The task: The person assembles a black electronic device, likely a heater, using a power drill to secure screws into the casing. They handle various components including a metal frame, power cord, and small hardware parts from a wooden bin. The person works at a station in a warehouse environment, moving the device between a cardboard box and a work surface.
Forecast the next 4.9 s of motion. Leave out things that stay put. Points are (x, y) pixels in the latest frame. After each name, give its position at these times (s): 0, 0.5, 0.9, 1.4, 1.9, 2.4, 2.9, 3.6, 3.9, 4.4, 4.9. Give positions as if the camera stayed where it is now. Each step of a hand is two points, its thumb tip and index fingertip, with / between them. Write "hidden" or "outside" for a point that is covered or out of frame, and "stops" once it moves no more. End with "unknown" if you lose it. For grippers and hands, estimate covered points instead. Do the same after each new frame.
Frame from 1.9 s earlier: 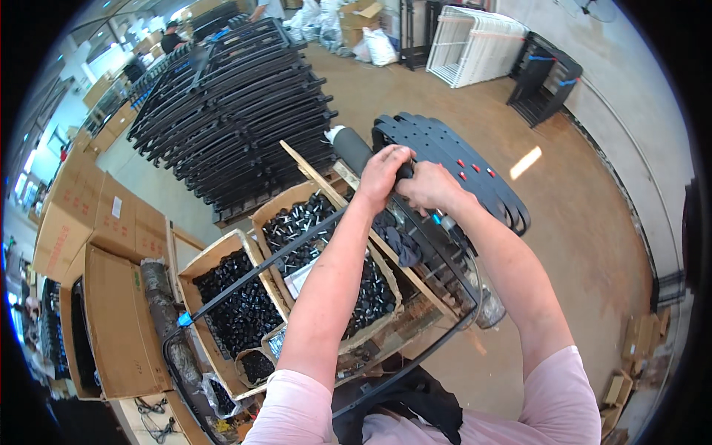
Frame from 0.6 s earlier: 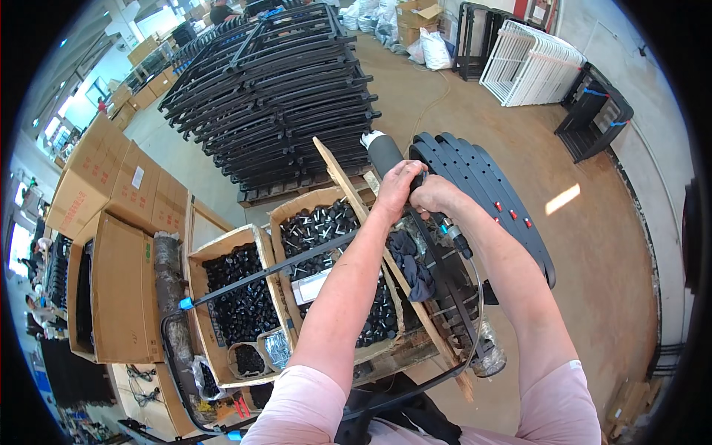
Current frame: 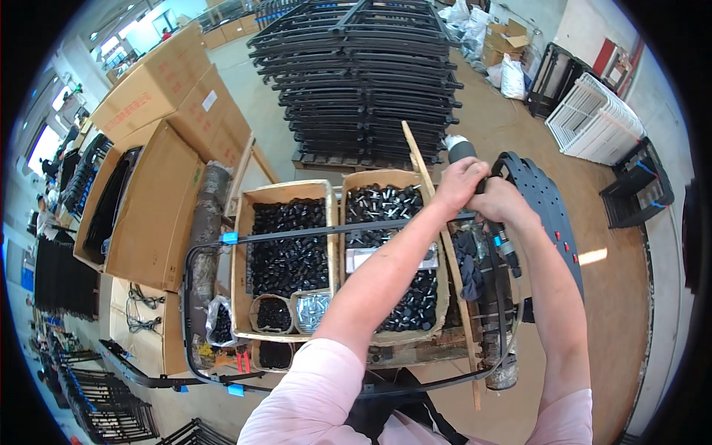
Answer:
black pneumatic drill: (483, 191) (347, 195) (344, 199) (347, 203) (351, 204) (353, 240) (353, 413) (354, 423) (352, 421) (353, 420) (319, 424)
left hand: (481, 165)/(484, 174) (344, 170)/(351, 175) (339, 175)/(348, 181) (338, 181)/(350, 186) (345, 179)/(358, 185) (348, 215)/(359, 222) (355, 398)/(364, 397) (352, 413)/(361, 411) (352, 414)/(360, 412) (354, 413)/(362, 411) (301, 420)/(302, 417)
right hand: (468, 204)/(475, 207) (342, 213)/(354, 216) (341, 218)/(356, 219) (342, 222)/(354, 224) (351, 224)/(354, 222) (345, 263)/(365, 262) (349, 426)/(373, 425) (349, 433)/(369, 424) (348, 432)/(368, 423) (357, 435)/(372, 429) (311, 433)/(326, 402)

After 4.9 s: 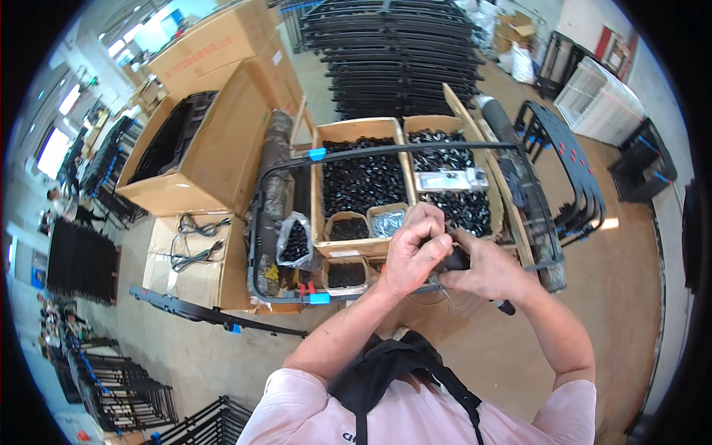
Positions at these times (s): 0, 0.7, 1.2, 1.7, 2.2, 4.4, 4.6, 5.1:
black pneumatic drill: (454, 258) (319, 215) (324, 214) (327, 209) (326, 207) (336, 204) stops
left hand: (445, 242)/(440, 248) (316, 199)/(314, 213) (319, 195)/(316, 209) (323, 192)/(313, 203) (323, 189)/(313, 199) (337, 190)/(324, 200) stops
right hand: (444, 277)/(449, 247) (327, 231)/(325, 202) (327, 224)/(328, 200) (325, 223)/(331, 190) (327, 219)/(326, 198) (343, 222)/(343, 192) (343, 220)/(342, 189) (342, 216)/(338, 194)

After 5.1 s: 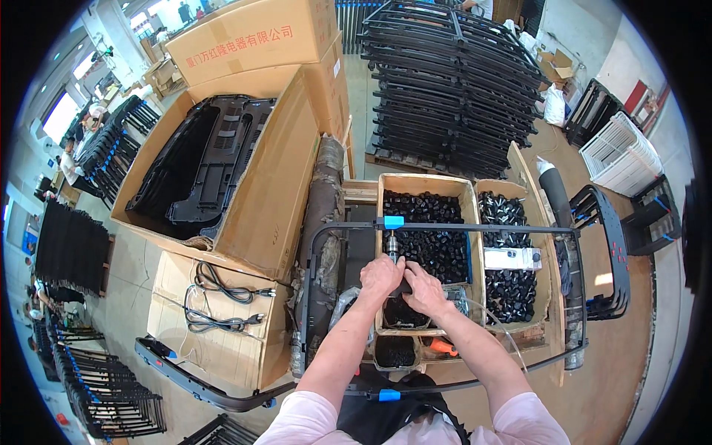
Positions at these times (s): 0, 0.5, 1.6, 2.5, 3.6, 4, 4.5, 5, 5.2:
black pneumatic drill: (398, 276) (403, 281) (386, 420) (379, 422) (374, 416) (374, 419) (386, 421) stops
left hand: (404, 259)/(384, 265) (406, 264)/(386, 270) (388, 413)/(381, 411) (377, 410)/(371, 411) (375, 403)/(368, 404) (374, 408)/(368, 407) (388, 409)/(381, 408) stops
right hand: (406, 296)/(405, 270) (408, 301)/(407, 276) (397, 437)/(395, 417) (384, 441)/(389, 417) (382, 436)/(383, 422) (381, 438)/(383, 424) (394, 440)/(397, 418) stops

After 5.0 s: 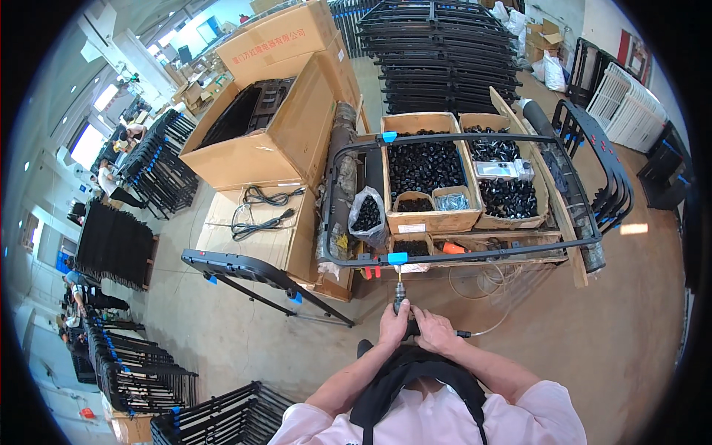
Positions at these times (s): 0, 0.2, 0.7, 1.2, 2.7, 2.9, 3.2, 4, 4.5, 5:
black pneumatic drill: (407, 318) (407, 318) (408, 318) (408, 319) (408, 310) (407, 312) (406, 314) (438, 320) (527, 264) (532, 238)
left hand: (406, 301)/(403, 310) (404, 301)/(401, 310) (405, 302)/(402, 309) (404, 302)/(401, 311) (404, 291)/(398, 299) (404, 292)/(398, 300) (404, 295)/(400, 303) (413, 318)/(408, 322) (474, 262)/(472, 261) (494, 208)/(497, 200)
right hand: (416, 338)/(416, 306) (415, 338)/(415, 306) (415, 338)/(415, 307) (414, 338)/(415, 308) (414, 329)/(414, 304) (414, 329)/(414, 311) (415, 333)/(415, 315) (442, 344)/(448, 326) (518, 280)/(530, 271) (524, 267)/(529, 258)

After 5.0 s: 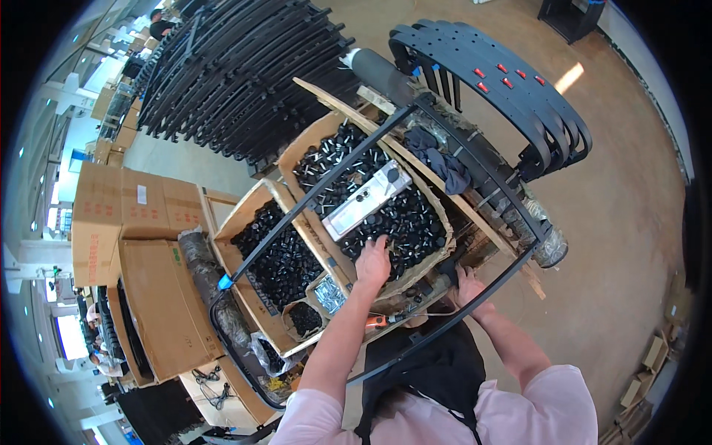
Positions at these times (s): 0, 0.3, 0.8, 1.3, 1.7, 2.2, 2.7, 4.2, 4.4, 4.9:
black knob screw: hidden hidden (386, 180) (402, 98) (417, 102) (412, 99) (405, 98) stops
black knob screw: hidden hidden hidden (469, 270) (508, 264) (552, 250) (542, 253) (553, 261) (553, 261) (550, 252)
left hand: (384, 253)/(383, 238) (384, 248)/(381, 240) (390, 188)/(389, 175) (403, 107)/(401, 96) (410, 110)/(412, 98) (400, 103)/(409, 97) (411, 103)/(410, 94) stops
right hand: (457, 290)/(460, 271) (457, 343)/(454, 339) (413, 241)/(412, 237) (465, 279)/(463, 264) (506, 275)/(506, 260) (550, 261)/(554, 246) (542, 262)/(544, 249) (546, 270)/(556, 257) (552, 269)/(557, 259) (548, 264)/(558, 253)

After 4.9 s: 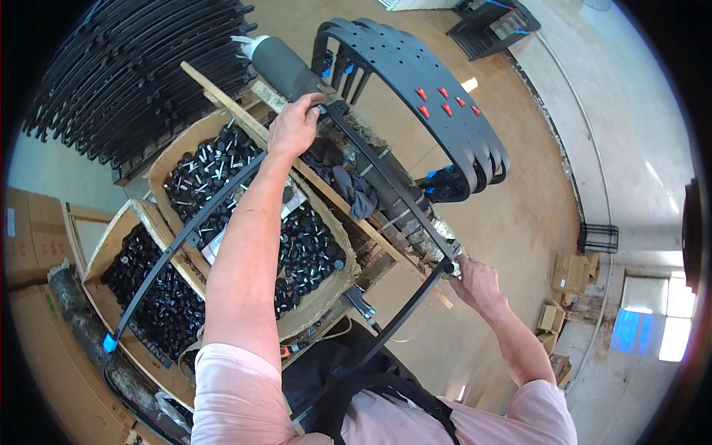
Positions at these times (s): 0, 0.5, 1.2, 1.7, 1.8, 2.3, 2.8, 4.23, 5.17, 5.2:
black knob screw: hidden hidden hidden hidden hidden hidden hidden (178, 227) (163, 233) (162, 233)
black knob screw: hidden hidden hidden hidden hidden hidden hidden (237, 387) (291, 407) (294, 407)
left hand: (317, 108)/(320, 96) (275, 102)/(257, 90) (306, 104)/(275, 110) (324, 118)/(314, 107) (295, 112)/(287, 106) (196, 162)/(197, 154) (191, 164)/(187, 161) (241, 390)/(237, 374) (297, 412)/(288, 398) (301, 412)/(291, 398)
right hand: (454, 279)/(463, 268) (446, 267)/(459, 270) (443, 267)/(456, 270) (445, 266)/(456, 267) (445, 267)/(456, 268) (448, 268)/(460, 267) (445, 268)/(457, 267) (186, 234)/(171, 227) (168, 239)/(183, 230) (161, 239)/(176, 224)

